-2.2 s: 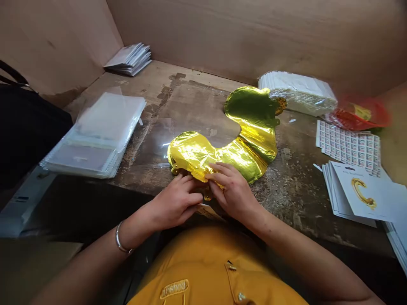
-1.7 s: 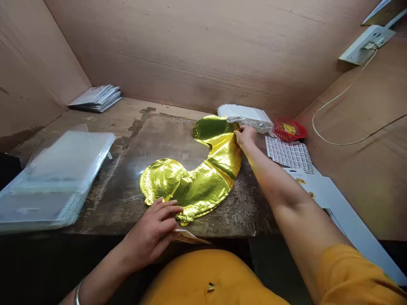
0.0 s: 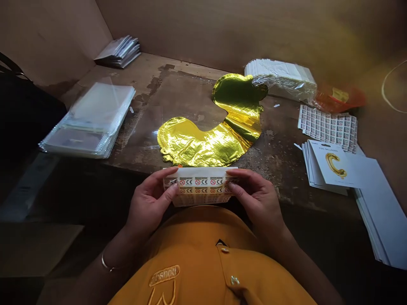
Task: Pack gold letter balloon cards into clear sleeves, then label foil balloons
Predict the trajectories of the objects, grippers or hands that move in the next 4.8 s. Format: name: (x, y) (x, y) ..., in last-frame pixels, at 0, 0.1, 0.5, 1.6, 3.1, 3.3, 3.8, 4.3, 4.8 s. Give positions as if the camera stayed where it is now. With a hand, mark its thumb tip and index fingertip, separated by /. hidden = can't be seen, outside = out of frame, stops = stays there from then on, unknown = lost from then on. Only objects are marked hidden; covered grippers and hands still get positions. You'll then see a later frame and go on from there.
CE label sticker sheet: (200, 186) (198, 185) (204, 187) (198, 189) (186, 188) (186, 186) (185, 186) (184, 189) (184, 190)
left hand: (181, 184)/(178, 169) (185, 186)/(182, 174) (185, 186)/(181, 182) (173, 176)/(170, 185) (195, 179)/(195, 183) (195, 175)/(195, 181) stops
right hand: (229, 185)/(227, 175) (227, 186)/(226, 176) (225, 192)/(224, 182) (224, 183)/(224, 189) (203, 173)/(200, 167) (201, 173)/(198, 171) (202, 171)/(199, 167) (205, 179)/(196, 176) (202, 174)/(198, 170)

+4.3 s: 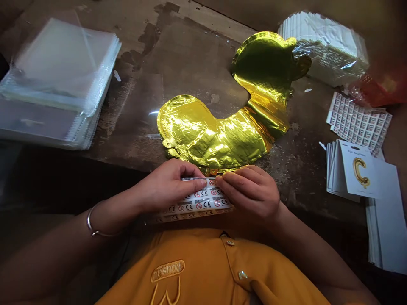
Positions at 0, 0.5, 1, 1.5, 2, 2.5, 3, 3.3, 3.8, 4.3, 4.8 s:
CE label sticker sheet: (196, 202) (196, 203) (194, 206) (194, 205) (194, 206) (183, 175) (169, 178) (168, 178) (167, 178) (167, 178) (168, 181)
small CE sticker: hidden hidden hidden hidden (216, 181) (219, 146) (196, 153) (194, 154) (193, 155) (192, 155) hidden
left hand: (211, 184)/(205, 190) (210, 185)/(205, 190) (209, 184)/(204, 191) (210, 183)/(204, 189) (210, 183)/(205, 189) (179, 177)/(188, 174) (188, 184)/(187, 185) (188, 184)/(188, 184) (189, 184)/(189, 184) (188, 182)/(190, 183) (187, 180)/(190, 183)
right hand: (223, 190)/(213, 187) (220, 183)/(215, 178) (226, 190)/(215, 183) (221, 183)/(218, 176) (221, 186)/(217, 184) (223, 147)/(224, 150) (201, 152)/(201, 156) (199, 152)/(200, 156) (198, 153)/(198, 158) (196, 154)/(199, 159) (201, 145)/(208, 141)

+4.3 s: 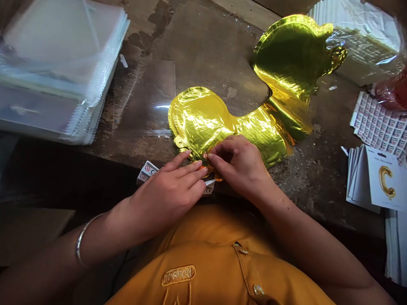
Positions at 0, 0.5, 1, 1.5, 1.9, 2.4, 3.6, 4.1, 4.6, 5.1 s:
gold foil letter balloon: (226, 127) (226, 127) (226, 127) (226, 127) (244, 133) (240, 130) (242, 113) (302, 67) (290, 73) (299, 58)
CE label sticker sheet: (178, 180) (179, 184) (191, 189) (204, 197) (205, 196) (206, 189) (213, 189) (206, 189) (204, 189) (223, 196)
left hand: (203, 188)/(203, 187) (201, 184)/(202, 187) (185, 188)/(185, 189) (200, 194)/(202, 198) (196, 193)/(199, 195) (204, 181)/(201, 182) (224, 173)/(217, 178) (218, 171)/(212, 176) (217, 172)/(212, 176) (230, 184)/(222, 188)
right hand: (210, 155)/(213, 161) (216, 145)/(224, 141) (215, 172)/(206, 159) (226, 170)/(216, 160) (234, 163)/(224, 161) (232, 157)/(224, 152) (256, 132)/(248, 127) (326, 64)/(322, 65) (322, 68)/(327, 71) (285, 129)/(281, 114)

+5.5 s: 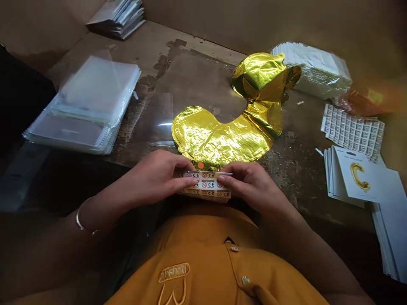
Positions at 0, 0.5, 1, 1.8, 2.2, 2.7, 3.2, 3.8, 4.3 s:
CE label sticker sheet: (203, 186) (199, 194) (191, 199) (188, 201) (187, 201) (191, 199) (202, 189) (194, 200) (190, 205)
left hand: (201, 182)/(196, 180) (202, 187)/(201, 188) (204, 184)/(201, 189) (204, 182)/(202, 187) (202, 182)/(200, 187) (202, 186)/(200, 189) (201, 188)/(202, 189) (205, 190)/(202, 196) (206, 189)/(199, 196)
right hand: (217, 178)/(219, 185) (215, 185)/(216, 191) (213, 182)/(208, 177) (212, 188)/(201, 180) (212, 187)/(203, 182) (212, 185)/(210, 178) (215, 186)/(215, 191) (214, 185)/(217, 190) (213, 187)/(213, 184)

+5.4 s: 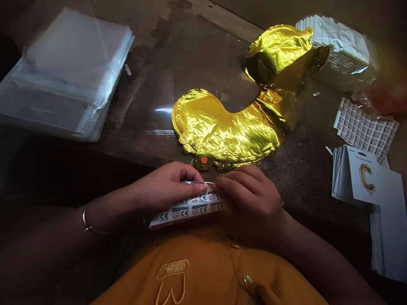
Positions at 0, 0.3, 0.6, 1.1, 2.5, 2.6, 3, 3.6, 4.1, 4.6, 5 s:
CE label sticker sheet: (191, 207) (188, 208) (191, 210) (187, 211) (205, 180) (207, 181) stops
small CE sticker: hidden hidden hidden (213, 191) (215, 152) (216, 147) (213, 148) (210, 148) (208, 150) stops
left hand: (211, 188)/(201, 194) (210, 189)/(199, 196) (213, 193)/(202, 199) (213, 191)/(200, 197) (195, 178)/(194, 182) (195, 178)/(196, 180) (197, 177)/(200, 177) stops
right hand: (221, 190)/(217, 190) (218, 192)/(216, 187) (219, 189)/(219, 194) (220, 202)/(215, 196) (223, 146)/(223, 150) (219, 145)/(220, 150) (217, 145)/(218, 150) (214, 146)/(215, 151) (211, 148)/(212, 153) (210, 150)/(212, 155) (231, 137)/(230, 132)

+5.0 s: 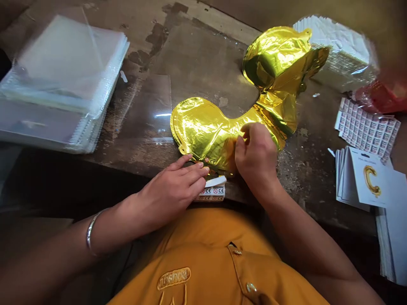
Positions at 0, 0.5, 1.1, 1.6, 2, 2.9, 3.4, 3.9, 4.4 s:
gold foil letter balloon: (224, 136) (224, 136) (236, 132) (238, 126) (293, 64) (291, 70) stops
CE label sticker sheet: (211, 190) (203, 194) (218, 200) (217, 195) (219, 192) (211, 188) (206, 196) (205, 191) (203, 192)
left hand: (199, 185)/(201, 185) (187, 188)/(189, 190) (201, 192)/(198, 194) (212, 185)/(205, 187) (208, 180)/(206, 185) (206, 184)/(200, 175) (210, 185)/(203, 182) stops
right hand: (232, 144)/(231, 138) (215, 169)/(203, 162) (224, 138)/(229, 151) (225, 160)/(218, 149) (314, 62)/(314, 60) (234, 187)/(235, 191) (229, 187)/(225, 177) (225, 188)/(217, 182) (227, 186)/(222, 185)

